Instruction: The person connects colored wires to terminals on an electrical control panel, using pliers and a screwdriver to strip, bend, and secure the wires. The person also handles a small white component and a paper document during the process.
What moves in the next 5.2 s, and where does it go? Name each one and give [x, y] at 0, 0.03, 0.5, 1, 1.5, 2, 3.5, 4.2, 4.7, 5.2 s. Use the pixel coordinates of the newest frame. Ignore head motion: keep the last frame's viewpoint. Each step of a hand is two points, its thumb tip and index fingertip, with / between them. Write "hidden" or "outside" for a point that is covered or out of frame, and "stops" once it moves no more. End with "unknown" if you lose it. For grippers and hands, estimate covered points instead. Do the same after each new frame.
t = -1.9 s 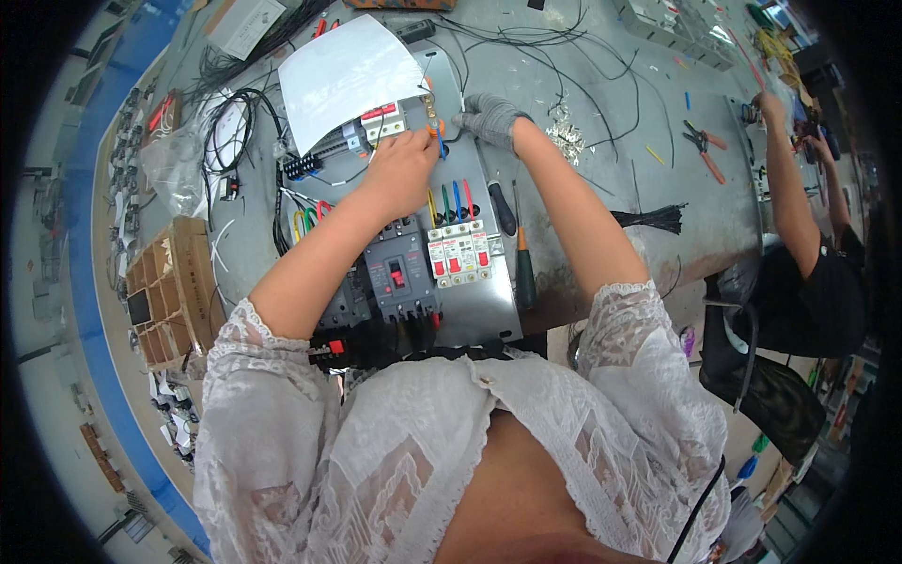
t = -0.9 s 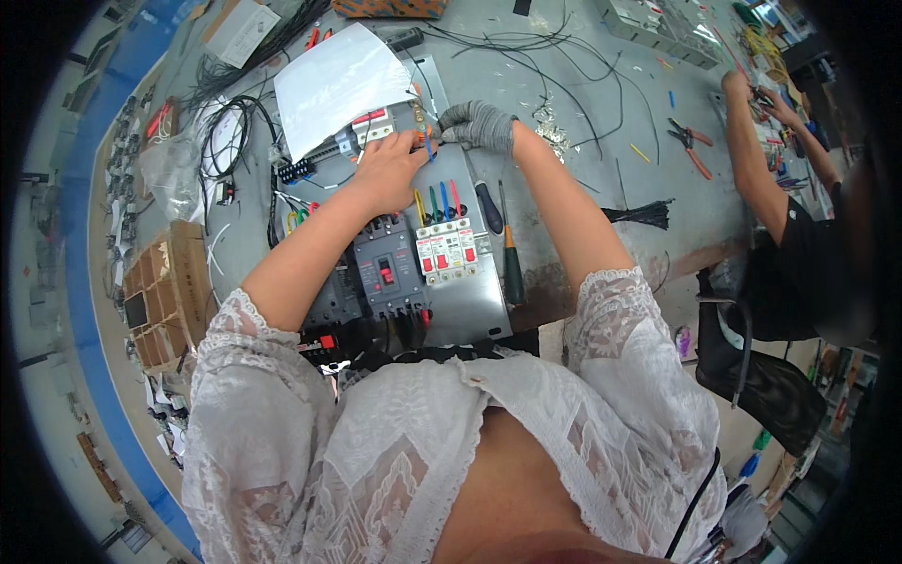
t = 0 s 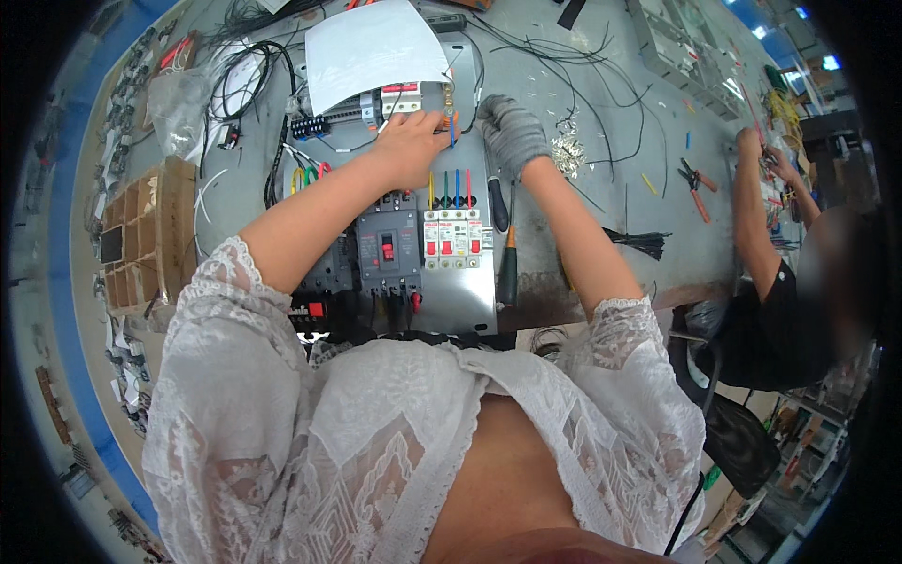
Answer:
small white square cable-tie mount: hidden hidden hidden hidden hidden hidden hidden hidden [323, 249] [349, 277]
left hand: [416, 164]/[456, 133] [416, 164]/[456, 133] [420, 166]/[453, 135] [419, 164]/[461, 130] [421, 167]/[461, 133] [417, 137]/[450, 121] [149, 177]/[147, 174] [138, 172]/[135, 174] [306, 259]/[297, 250] [346, 295]/[345, 269]
right hand: [481, 120]/[482, 106] [482, 123]/[480, 110] [463, 119]/[456, 116] [473, 112]/[474, 101] [468, 125]/[479, 125] [514, 120]/[517, 117] [436, 204]/[445, 198] [458, 214]/[459, 206] [317, 268]/[324, 244] [364, 297]/[363, 278]

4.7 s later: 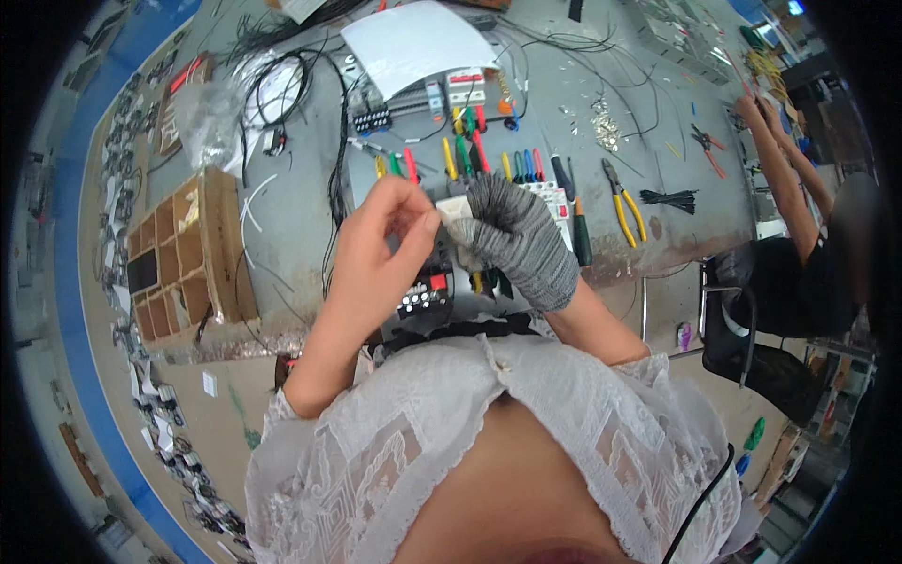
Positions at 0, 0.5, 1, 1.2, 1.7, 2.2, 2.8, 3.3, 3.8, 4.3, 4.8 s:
small white square cable-tie mount: [454, 210] [493, 229] [525, 250] [535, 255] [531, 258] [553, 271] [550, 218] [610, 214] [571, 177] [553, 173] [568, 203]
left hand: [434, 222]/[424, 214] [488, 249]/[494, 219] [525, 269]/[534, 240] [534, 268]/[534, 236] [530, 276]/[530, 246] [551, 295]/[546, 265] [546, 236]/[563, 198] [600, 219]/[631, 194] [573, 189]/[584, 151] [554, 188]/[561, 159] [524, 126]/[527, 125]
right hand: [453, 227]/[448, 208] [511, 246]/[500, 231] [536, 258]/[539, 254] [542, 257]/[544, 255] [537, 262]/[535, 255] [552, 282]/[563, 273] [678, 291]/[673, 285] [652, 238]/[659, 218] [582, 197]/[584, 174] [561, 195]/[559, 168] [553, 198]/[557, 174]

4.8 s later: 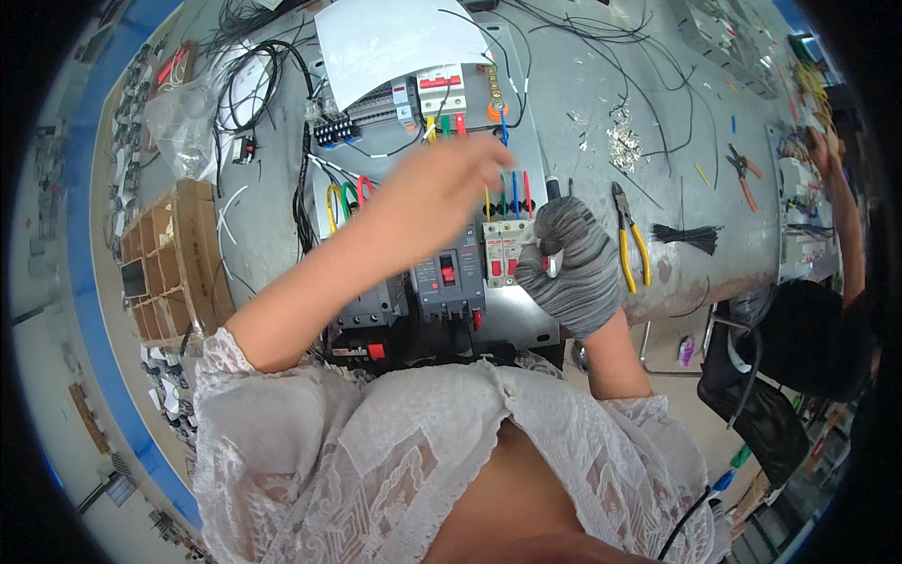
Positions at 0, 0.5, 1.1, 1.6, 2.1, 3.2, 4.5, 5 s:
thin black wire with white sleeves: [526, 87] [526, 87] [516, 111] [518, 101] [515, 100] [517, 95] hidden [478, 32]
small white square cable-tie mount: [547, 264] [546, 184] [541, 125] [524, 109] [519, 108] hidden hidden [521, 121]
left hand: [495, 169]/[504, 161] [408, 111]/[418, 94] [503, 94]/[527, 91] [508, 89]/[511, 88] [504, 84]/[507, 85] [510, 90]/[514, 89] [498, 113]/[501, 105] [497, 111]/[500, 103]
right hand: [530, 252]/[536, 227] [595, 219]/[609, 208] [541, 132]/[542, 108] [524, 132]/[521, 112] [519, 133]/[510, 104] [529, 121]/[524, 106] [507, 104]/[510, 103] [565, 148]/[560, 137]

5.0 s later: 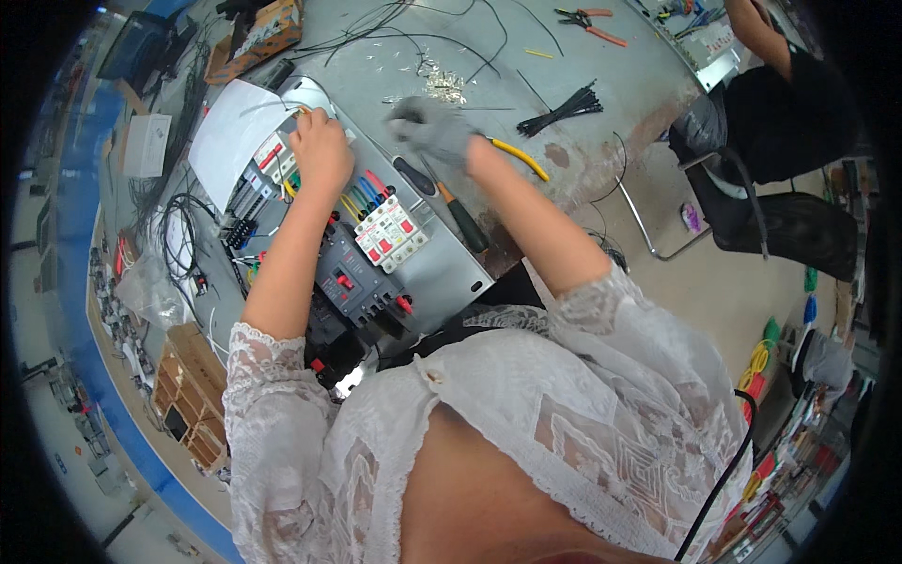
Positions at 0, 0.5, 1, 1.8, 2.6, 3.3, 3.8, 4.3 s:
thin black wire with white sleeves: [275, 103] [297, 96] [286, 101] [298, 105] [332, 119] stops
black cable tie: hidden hidden hidden hidden [383, 108] hidden hidden [360, 130]
left hand: [335, 141]/[336, 133] [336, 138]/[335, 132] [349, 130]/[340, 122] [384, 144]/[375, 139] [330, 143]/[332, 133] [336, 140]/[334, 123] [332, 139]/[329, 134] [335, 129]/[328, 125]
right hand: [392, 129]/[391, 123] [589, 115]/[589, 108] [592, 75]/[602, 80] [598, 27]/[605, 21] [410, 67]/[413, 63] [389, 103]/[389, 94] [379, 113]/[379, 102] [368, 116]/[368, 110]

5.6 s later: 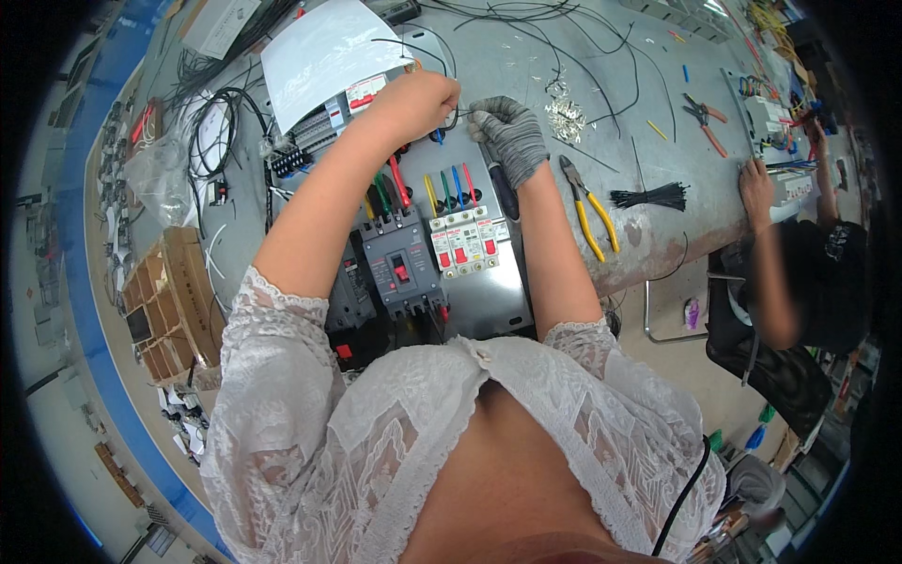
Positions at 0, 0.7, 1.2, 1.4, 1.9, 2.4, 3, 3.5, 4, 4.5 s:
thin black wire with white sleeves: [454, 78] [440, 69] [429, 66] [432, 66] [456, 95] [450, 108] [455, 103] [456, 106] [418, 53] [459, 104]
black cable tie: [464, 113] [451, 113] [462, 109] [467, 108] [480, 104] [472, 113] [462, 103] [465, 99] hidden hidden
left hand: [443, 104]/[442, 105] [440, 113]/[439, 108] [453, 115]/[451, 108] [454, 115]/[452, 106] [445, 96]/[447, 93] [445, 97]/[444, 98] [447, 104]/[452, 96] [447, 104]/[448, 98] [435, 106]/[440, 97] [449, 93]/[456, 90]
right hand: [474, 114]/[474, 109] [452, 120]/[454, 115] [459, 111]/[466, 98] [454, 106]/[463, 93] [502, 100]/[508, 88] [492, 90]/[492, 79] [465, 109]/[468, 103] [466, 108]/[468, 102] [439, 98]/[439, 95] [467, 93]/[469, 84]

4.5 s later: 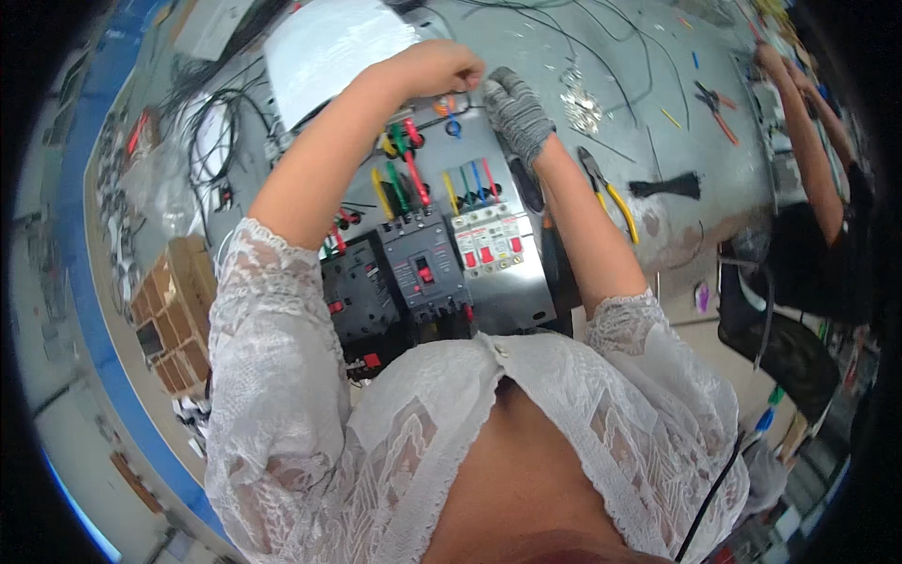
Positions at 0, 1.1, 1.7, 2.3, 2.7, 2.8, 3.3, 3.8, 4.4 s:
white paper sheet: [334, 52] [334, 52] [334, 52] [334, 52] [336, 36] [339, 36] [341, 37] [343, 63] [324, 73]
thin black wire with white sleeves: [468, 96] [449, 75] stops
left hand: [457, 85]/[463, 81] [296, 315]/[295, 309] [302, 314]/[303, 312] [254, 269]/[248, 258] [318, 97]/[302, 68] [303, 82]/[294, 65] [311, 45]/[288, 38] [273, 56]/[261, 39] [274, 249]/[299, 230]
right hand: [476, 84]/[475, 74] [468, 73]/[481, 78] [501, 72]/[512, 78] [470, 88]/[480, 84] [483, 117]/[483, 99] [485, 121]/[484, 102] [487, 119]/[484, 106] [483, 119]/[481, 108] [516, 142]/[508, 120]

